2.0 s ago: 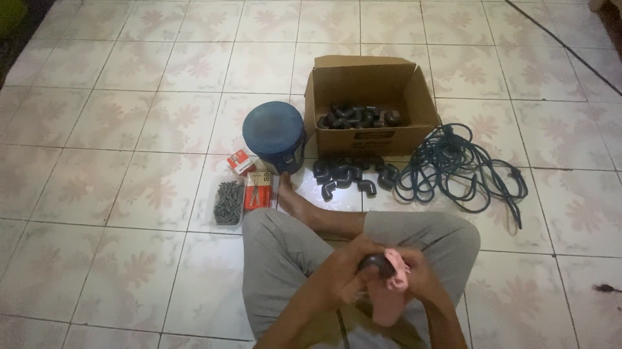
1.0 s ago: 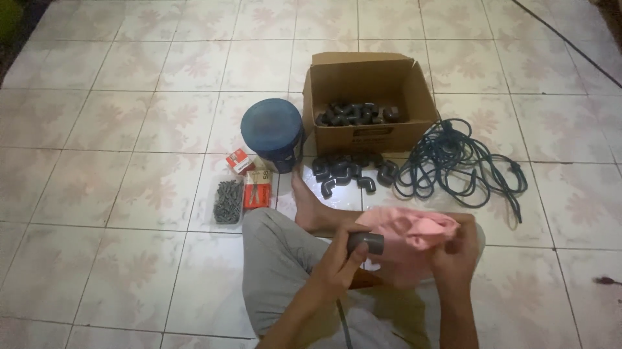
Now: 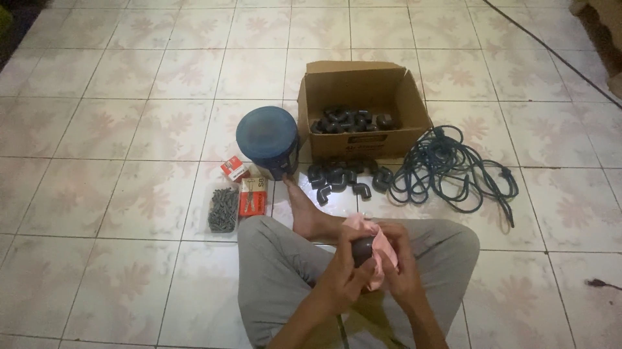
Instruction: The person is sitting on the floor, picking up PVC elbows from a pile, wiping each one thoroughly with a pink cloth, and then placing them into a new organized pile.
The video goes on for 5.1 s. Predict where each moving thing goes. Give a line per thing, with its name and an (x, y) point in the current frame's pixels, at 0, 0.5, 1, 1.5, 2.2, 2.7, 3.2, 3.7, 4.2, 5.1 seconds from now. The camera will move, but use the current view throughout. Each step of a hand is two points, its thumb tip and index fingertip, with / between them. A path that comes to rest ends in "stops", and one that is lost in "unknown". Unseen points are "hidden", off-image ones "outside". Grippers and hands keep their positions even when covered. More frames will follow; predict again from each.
dark gray PVC elbow: (363, 250) (374, 255) (365, 233) (360, 233) (353, 222) (358, 220) (351, 217) (356, 227) (357, 224) (360, 237)
pink cloth: (377, 249) (382, 272) (381, 250) (379, 243) (362, 220) (375, 236) (379, 203) (367, 219) (376, 237) (371, 220)
left hand: (370, 262)/(370, 232) (365, 253)/(372, 243) (362, 244)/(362, 228) (351, 233)/(361, 226) (353, 221)/(360, 218) (363, 227)/(359, 216) (340, 217)/(347, 210) (355, 230)/(360, 213) (349, 229)/(358, 222) (350, 239)/(356, 224)
right hand: (379, 255)/(377, 232) (398, 237)/(385, 234) (379, 241)/(368, 224) (388, 208)/(381, 208) (373, 216)/(373, 202) (373, 214)/(366, 213) (405, 213)/(407, 208) (375, 234)/(381, 212) (384, 237)/(387, 230) (370, 251)/(378, 244)

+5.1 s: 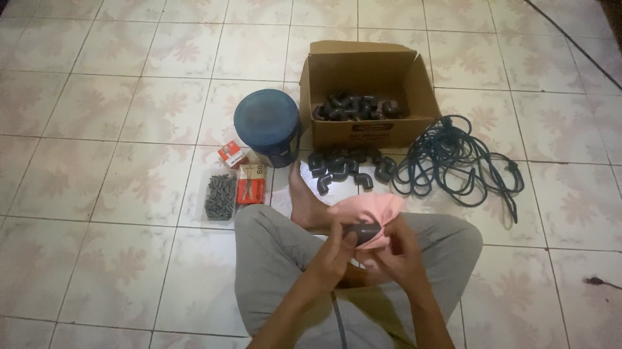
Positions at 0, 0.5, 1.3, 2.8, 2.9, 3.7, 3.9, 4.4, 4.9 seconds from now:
pink cloth: (373, 214) (369, 241) (394, 232) (377, 236) (380, 232) (378, 228) (375, 238) (373, 240) (373, 233)
left hand: (352, 235)/(358, 219) (358, 233)/(362, 225) (352, 233)/(356, 222) (358, 235)/(363, 206) (362, 236)/(364, 206) (365, 246)/(370, 213) (366, 238)/(368, 213) (359, 236)/(363, 219) (357, 235)/(357, 218)
right hand: (371, 246)/(380, 239) (368, 246)/(367, 217) (404, 232)/(407, 228) (373, 232)/(373, 218) (377, 232)/(372, 216) (377, 228)/(383, 226) (384, 229)/(378, 226) (385, 235)/(364, 216) (378, 243)/(374, 225)

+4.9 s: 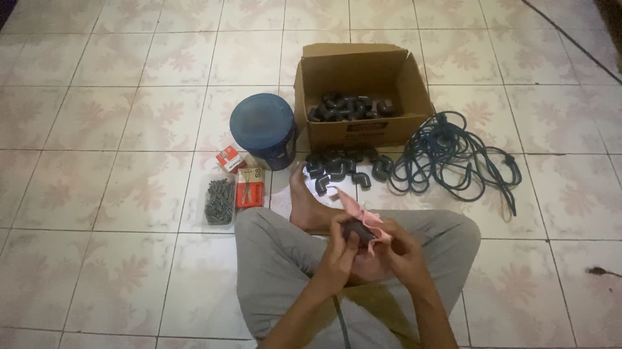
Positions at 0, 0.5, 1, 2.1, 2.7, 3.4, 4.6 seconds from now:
pink cloth: (370, 233) (375, 249) (380, 250) (429, 217) (380, 237) (380, 248) (374, 251)
left hand: (354, 235)/(354, 218) (358, 236)/(357, 219) (359, 237)/(357, 220) (356, 241)/(358, 224) (363, 244)/(367, 222) (358, 241)/(360, 218) (361, 230)/(363, 215)
right hand: (375, 242)/(371, 224) (379, 241)/(381, 230) (383, 242)/(384, 239) (462, 227)/(465, 213) (369, 241)/(376, 220) (385, 222)/(374, 219) (382, 230)/(377, 231)

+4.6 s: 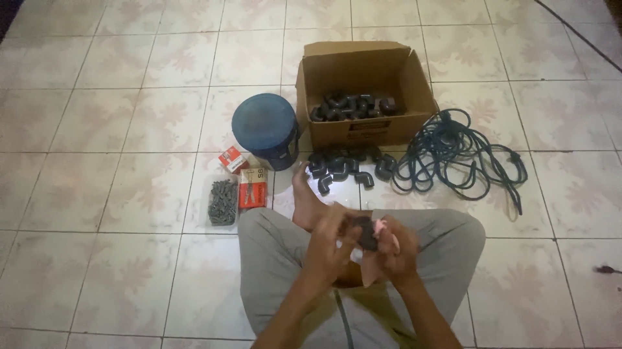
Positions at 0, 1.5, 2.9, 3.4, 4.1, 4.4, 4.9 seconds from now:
dark gray PVC elbow: (363, 233) (364, 229) (377, 239) (369, 234) (377, 238) (366, 238) (371, 235)
pink cloth: (375, 250) (375, 251) (371, 259) (386, 240) (384, 249) (378, 251) (377, 267)
left hand: (361, 228)/(363, 213) (374, 222)/(364, 211) (371, 250)/(374, 222) (376, 244)/(371, 218) (364, 258)/(380, 222) (376, 255)/(369, 229) (367, 251)/(371, 221)
right hand: (383, 228)/(378, 229) (381, 229)/(374, 226) (374, 230)/(374, 217) (399, 226)/(377, 204) (395, 217)/(386, 215) (382, 232)/(377, 229) (388, 227)/(379, 228)

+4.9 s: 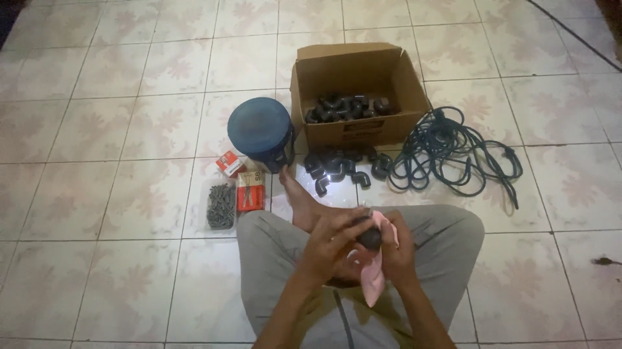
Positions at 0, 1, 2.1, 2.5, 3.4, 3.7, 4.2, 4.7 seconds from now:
dark gray PVC elbow: (367, 235) (369, 235) (355, 224) (360, 223) (367, 233) (350, 243) (362, 237) (359, 236)
pink cloth: (375, 267) (376, 265) (395, 218) (376, 227) (387, 274) (412, 229) (382, 281) (391, 241)
left hand: (363, 250)/(366, 221) (357, 250)/(363, 223) (353, 230)/(353, 216) (358, 231)/(361, 217) (358, 253)/(369, 217) (337, 219)/(340, 240) (360, 241)/(359, 215) (356, 238)/(352, 224)
right hand: (384, 226)/(376, 228) (380, 213)/(372, 220) (411, 211)/(411, 202) (385, 237)/(384, 224) (382, 248)/(374, 245) (372, 257)/(364, 241) (377, 257)/(368, 247) (390, 239)/(386, 225)

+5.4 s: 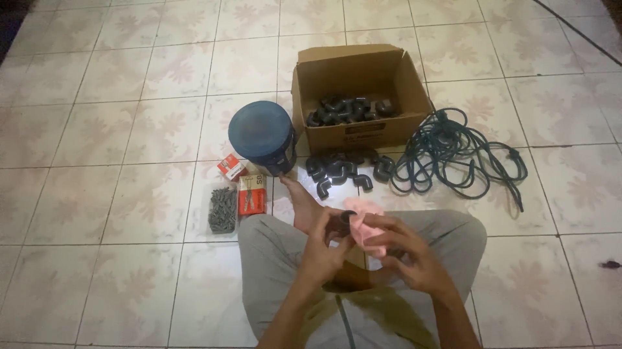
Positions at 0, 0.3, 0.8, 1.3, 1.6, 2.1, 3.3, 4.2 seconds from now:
dark gray PVC elbow: (345, 221) (352, 226) (356, 230) (363, 226) (358, 228) (355, 224) (354, 227) (355, 217)
pink cloth: (368, 227) (373, 226) (366, 257) (379, 237) (380, 235) (376, 208) (378, 247) (387, 238)
left hand: (356, 239)/(350, 219) (364, 242)/(360, 221) (368, 245)/(353, 201) (366, 241)/(365, 213) (365, 242)/(367, 219) (349, 226)/(351, 218) (339, 224)/(353, 220) (345, 236)/(352, 198)
right hand: (380, 255)/(367, 252) (375, 240)/(386, 211) (381, 247)/(377, 231) (391, 226)/(383, 219) (389, 220)/(387, 209) (399, 228)/(394, 225) (387, 237)/(391, 223) (361, 244)/(367, 200)

